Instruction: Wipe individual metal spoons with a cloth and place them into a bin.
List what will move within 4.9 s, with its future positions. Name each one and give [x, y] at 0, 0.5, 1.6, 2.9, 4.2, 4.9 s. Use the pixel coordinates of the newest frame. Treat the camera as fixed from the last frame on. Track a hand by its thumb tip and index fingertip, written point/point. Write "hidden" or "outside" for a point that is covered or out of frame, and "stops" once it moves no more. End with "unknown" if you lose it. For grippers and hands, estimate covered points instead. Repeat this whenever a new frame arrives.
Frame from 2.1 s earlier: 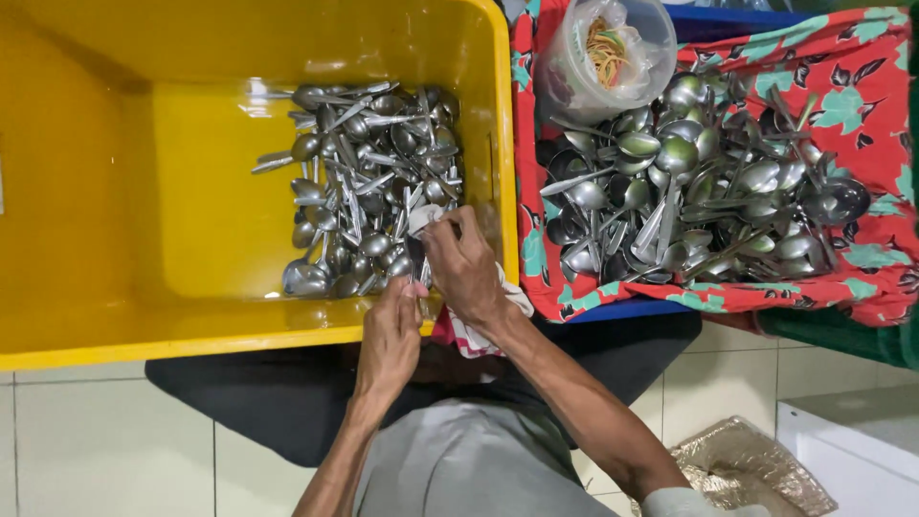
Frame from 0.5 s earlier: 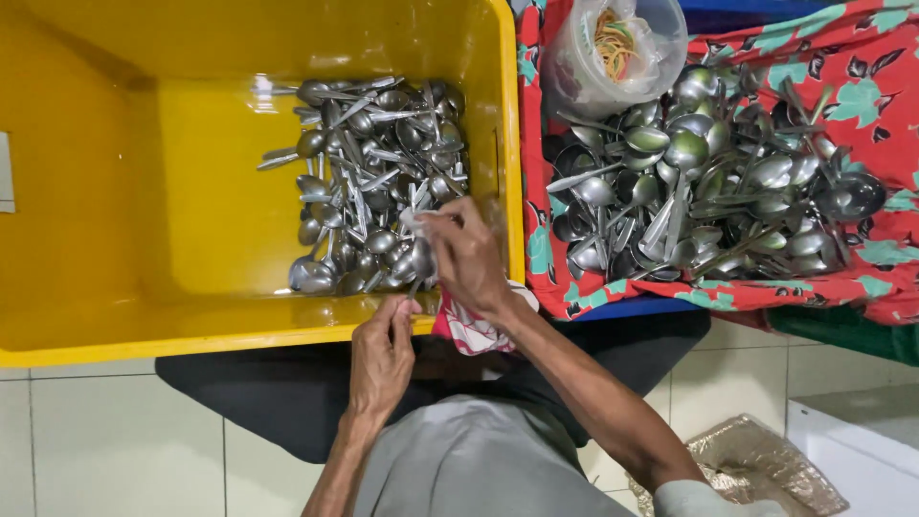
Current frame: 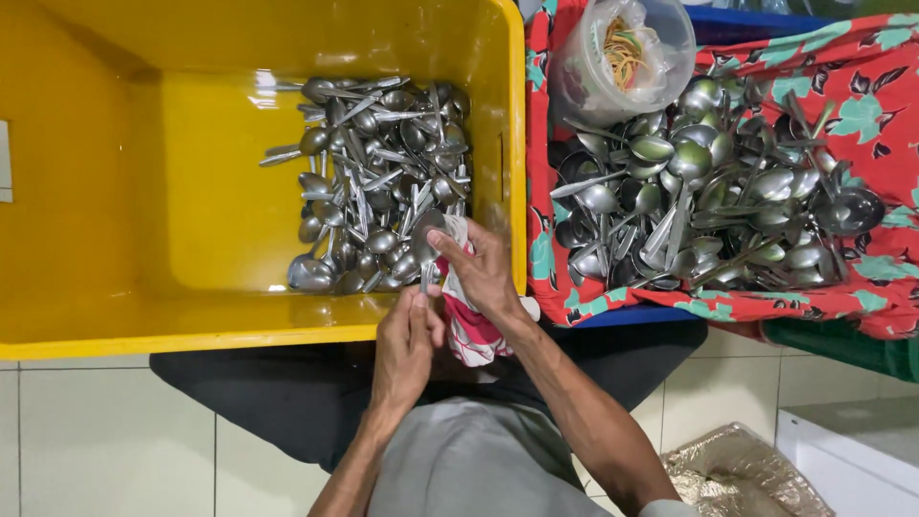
red and white patterned cloth: [468, 316] [457, 328] [455, 344] [448, 381] [477, 372] [487, 299]
metal spoon: [427, 261] [417, 264] [380, 319] hidden hidden hidden
left hand: [420, 301]/[444, 292] [408, 305]/[423, 312] [336, 224]/[360, 204] [371, 235]/[373, 226] [388, 230]/[349, 249] [309, 173]/[317, 169]
right hand: [430, 239]/[430, 241] [413, 273]/[411, 276] [460, 298]/[440, 319] [444, 413]/[431, 374] [482, 386]/[475, 374] [503, 271]/[511, 284]

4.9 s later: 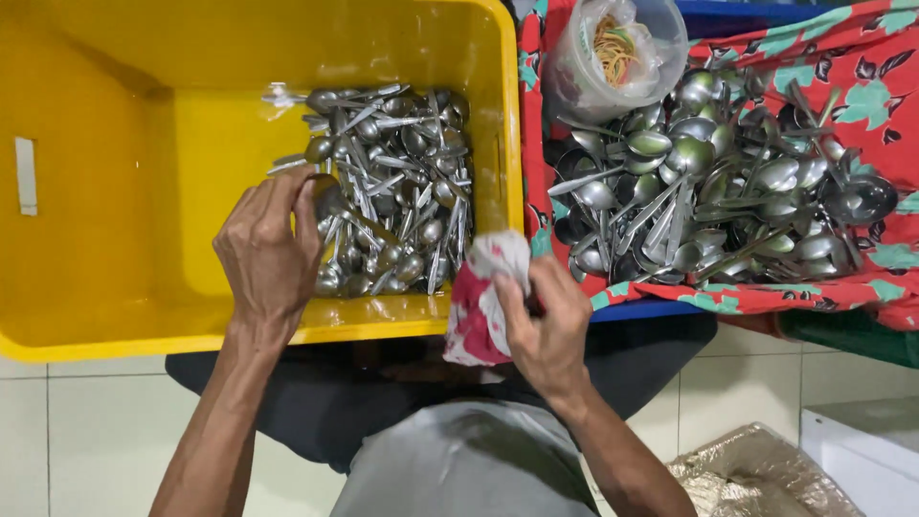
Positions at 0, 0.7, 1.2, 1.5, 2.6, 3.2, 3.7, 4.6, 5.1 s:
red and white patterned cloth: [482, 299] [447, 298] [437, 316] [443, 320] [485, 328] [484, 288] [465, 303] [465, 300] [464, 336]
metal spoon: [356, 218] [403, 225] [388, 212] [398, 213] [372, 212] [407, 252] [405, 256] [421, 267] [423, 292]
left hand: [309, 180]/[317, 176] [376, 183]/[385, 181] [345, 160]/[354, 159] [357, 162]/[361, 156] [365, 244]/[387, 236] [402, 290]/[415, 301] [384, 293]/[399, 282] [408, 301]/[421, 293] [403, 246]/[397, 222]
right hand: [497, 270]/[507, 283] [410, 247]/[403, 228] [417, 261]/[419, 271] [437, 268]/[433, 283] [482, 282]/[483, 277] [405, 246]/[414, 253] [457, 211]/[454, 205] [449, 215]/[437, 211] [407, 269]/[406, 282]

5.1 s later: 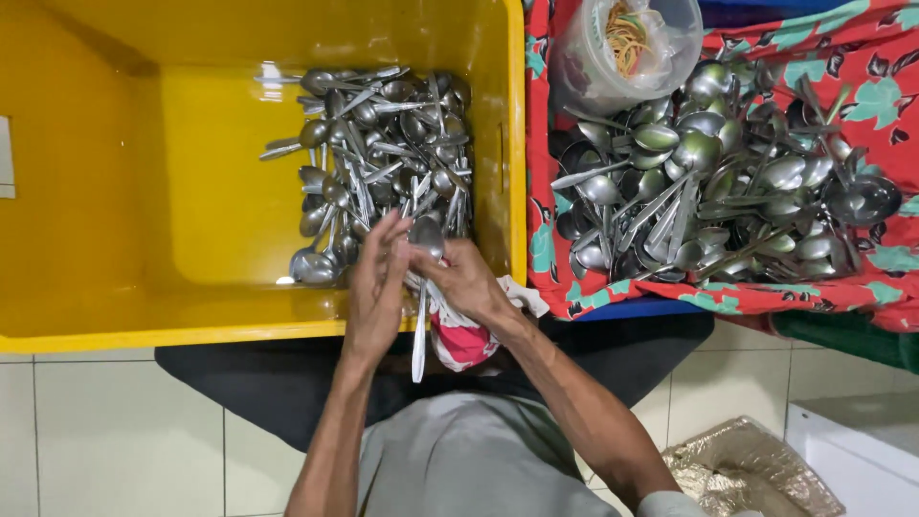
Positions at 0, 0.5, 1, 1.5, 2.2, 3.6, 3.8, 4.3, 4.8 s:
red and white patterned cloth: [465, 330] [464, 335] [450, 324] [447, 405] [567, 396] [510, 410] [529, 445] [475, 285] [471, 281]
metal spoon: [424, 284] [415, 285] [401, 268] [325, 267] hidden hidden hidden hidden hidden
left hand: [406, 239]/[398, 213] [427, 223]/[445, 216] [362, 212]/[403, 200] [278, 215]/[301, 201] [501, 393]/[501, 367] [574, 503]/[591, 496] [506, 486]/[542, 436] [361, 234]/[358, 233] [378, 257]/[359, 260]
right hand: [408, 261]/[406, 274] [417, 271]/[430, 281] [413, 278]/[404, 264] [411, 391]/[424, 403] [665, 377]/[644, 370] outside/[496, 415] [547, 466]/[521, 393] [481, 268]/[480, 257] [476, 267]/[476, 253]

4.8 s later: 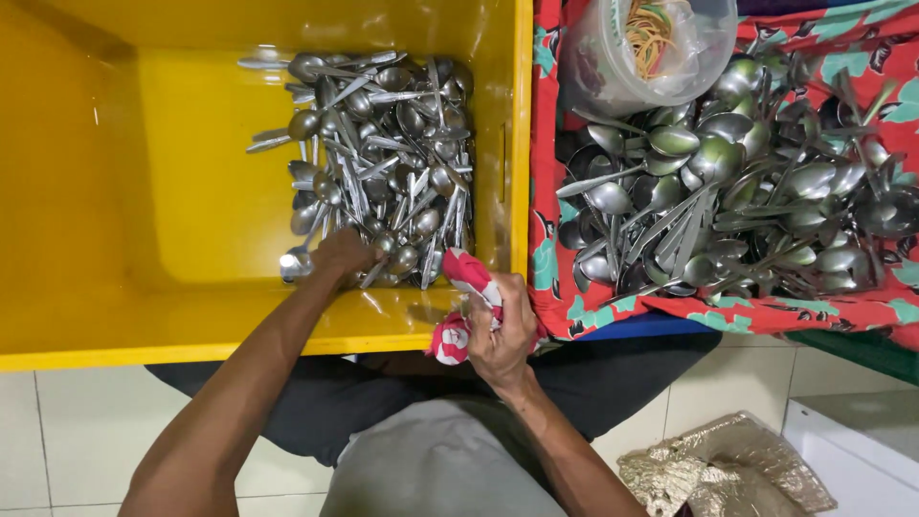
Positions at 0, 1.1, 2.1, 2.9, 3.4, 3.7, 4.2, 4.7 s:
red and white patterned cloth: [468, 304] [491, 314] [460, 283] [442, 318] [456, 319] [482, 304] [524, 312] [516, 315]
metal spoon: hidden [364, 285] [326, 250] [387, 232] [407, 229] [477, 163] [542, 157] [514, 175]
left hand: [376, 255]/[357, 256] [357, 295]/[359, 312] [252, 221]/[247, 224] [348, 174]/[350, 188] [361, 184]/[363, 189] [443, 320]/[440, 276] [522, 439]/[506, 370] [419, 415]/[407, 383]
right hand: [474, 290]/[475, 274] [400, 276]/[378, 256] [463, 219]/[462, 219] [419, 275]/[415, 270] [449, 271]/[443, 266] [504, 226]/[491, 230] [554, 229]/[542, 224] [533, 250]/[523, 249]

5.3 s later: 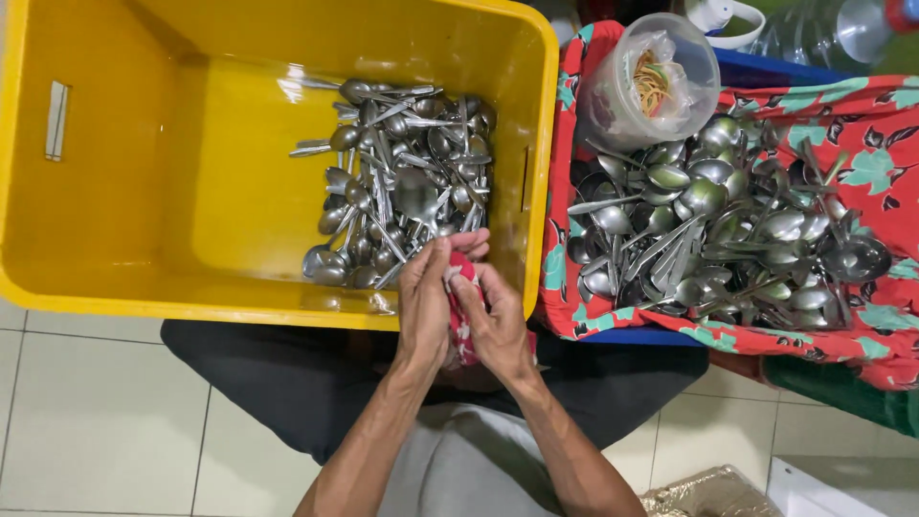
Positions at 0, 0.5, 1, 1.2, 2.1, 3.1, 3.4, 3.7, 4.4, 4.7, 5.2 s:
red and white patterned cloth: [462, 309] [486, 306] [487, 300] [487, 300] [488, 298] [501, 275] [539, 302] [506, 384] [504, 292] [497, 311] [530, 349]
metal spoon: [429, 227] [446, 239] [425, 253] [408, 256] [421, 271] [455, 280] [504, 309] [597, 391] [449, 277] [427, 264] [465, 303]
left hand: [442, 240]/[475, 233] [432, 277]/[447, 302] [396, 289]/[424, 292] [401, 287]/[418, 288] [406, 299]/[428, 305] [502, 300]/[465, 299] [500, 340]/[493, 336] [543, 447]/[538, 430] [470, 318]/[458, 309] [426, 316]/[435, 317] [495, 377]/[468, 332]
right hand: [457, 282]/[448, 281] [447, 248]/[446, 236] [480, 210]/[481, 203] [475, 232]/[476, 201] [471, 209]/[466, 195] [525, 224]/[520, 220] [582, 252]/[572, 256] [615, 348]/[535, 337] [506, 276]/[482, 249] [555, 278]/[524, 284] [586, 335]/[551, 307]

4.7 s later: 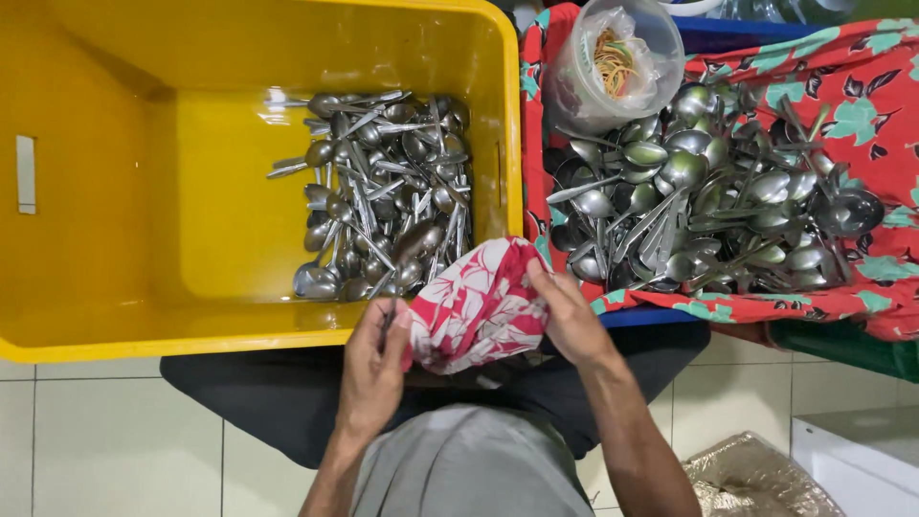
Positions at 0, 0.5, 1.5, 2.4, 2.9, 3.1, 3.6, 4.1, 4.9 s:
red and white patterned cloth: [477, 307] [512, 341] [510, 283] [420, 286] [422, 323] [422, 339] [447, 301] [416, 288] [412, 390]
metal spoon: [402, 267] [438, 303] [392, 273] [432, 282] [404, 277] [414, 288] [358, 297] [391, 277] [540, 218]
left hand: [406, 319]/[415, 319] [476, 374]/[445, 332] [388, 317]/[413, 321] [424, 321]/[447, 334] [399, 305]/[383, 230] [394, 237]/[435, 233] [302, 209]/[350, 203] [356, 222]/[394, 219] [472, 161]/[419, 91]
right hand: [532, 268]/[503, 277] [569, 322]/[533, 297] [518, 274]/[520, 240] [463, 256]/[424, 262] [420, 296]/[432, 324] [417, 301]/[428, 338] [462, 276]/[441, 261] [406, 301]/[392, 279] [410, 392]/[397, 384]

